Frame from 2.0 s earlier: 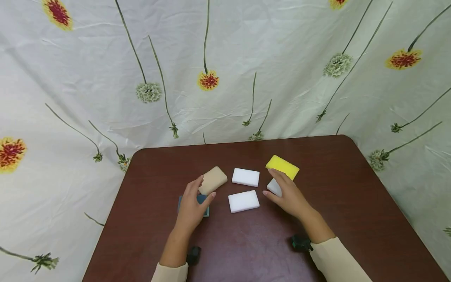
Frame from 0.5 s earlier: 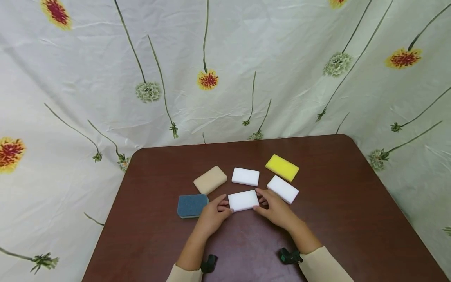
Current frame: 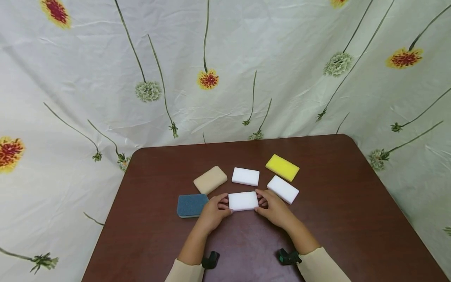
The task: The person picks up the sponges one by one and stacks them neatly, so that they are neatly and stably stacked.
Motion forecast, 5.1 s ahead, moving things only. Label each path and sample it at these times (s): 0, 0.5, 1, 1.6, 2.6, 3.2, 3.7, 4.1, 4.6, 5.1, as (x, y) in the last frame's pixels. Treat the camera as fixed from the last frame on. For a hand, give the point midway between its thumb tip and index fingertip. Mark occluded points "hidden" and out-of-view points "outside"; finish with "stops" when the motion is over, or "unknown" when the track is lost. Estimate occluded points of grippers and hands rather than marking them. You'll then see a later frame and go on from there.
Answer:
white sponge: (283, 190) (283, 190) (283, 190) (283, 190) (283, 190) (283, 190) (282, 189) (281, 189) (279, 187) (270, 189)
right hand: (246, 199) (246, 199) (255, 191) (270, 186) (281, 189) (280, 194) (282, 195) (281, 196) (280, 192) (272, 193)

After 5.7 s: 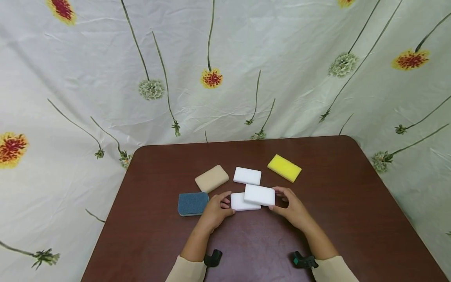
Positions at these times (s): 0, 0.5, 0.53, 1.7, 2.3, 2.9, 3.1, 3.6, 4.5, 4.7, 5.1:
white sponge: (259, 195) (252, 198) (251, 198) (246, 199) (247, 198) (248, 204) stops
right hand: (262, 197) (254, 198) (253, 198) (248, 198) (248, 198) (249, 192) (252, 187) (253, 180) (251, 177) stops

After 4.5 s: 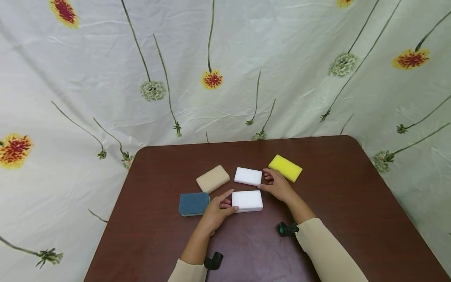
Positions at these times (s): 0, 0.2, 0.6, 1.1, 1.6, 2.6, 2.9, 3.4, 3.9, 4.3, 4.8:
white sponge: (248, 176) (248, 176) (249, 177) (249, 176) (250, 177) (250, 188) (249, 193) (247, 197) stops
right hand: (252, 177) (251, 178) (250, 178) (251, 177) (253, 178) (253, 189) (252, 193) (251, 197) stops

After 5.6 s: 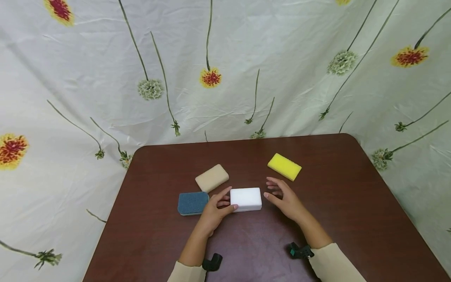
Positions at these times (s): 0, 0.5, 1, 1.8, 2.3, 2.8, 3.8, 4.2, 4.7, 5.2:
right hand: (257, 185) (269, 175) (277, 170) (288, 170) stops

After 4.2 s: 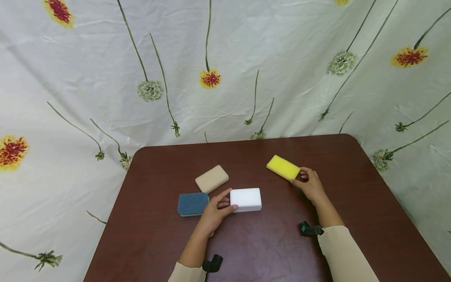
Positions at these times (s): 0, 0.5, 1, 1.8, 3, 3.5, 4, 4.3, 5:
yellow sponge: (283, 168) (283, 168) (282, 168) (274, 169) (252, 183) (248, 189) stops
right hand: (287, 173) (286, 173) (286, 173) (280, 175) (258, 184) (254, 188) stops

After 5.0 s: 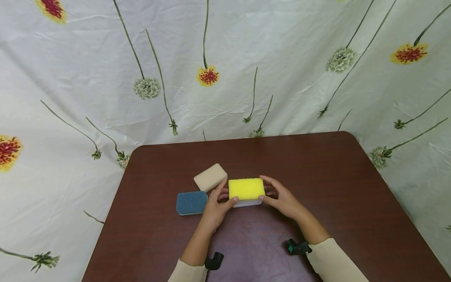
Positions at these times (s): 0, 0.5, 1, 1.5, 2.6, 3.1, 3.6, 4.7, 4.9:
blue scouring sponge: (192, 203) (192, 203) (192, 203) (192, 203) (193, 203) (193, 204) (193, 204) (199, 199) (202, 195)
left hand: (223, 187) (212, 187) (193, 186) (179, 187) (174, 202) (175, 204) (175, 204) (180, 199) (182, 196)

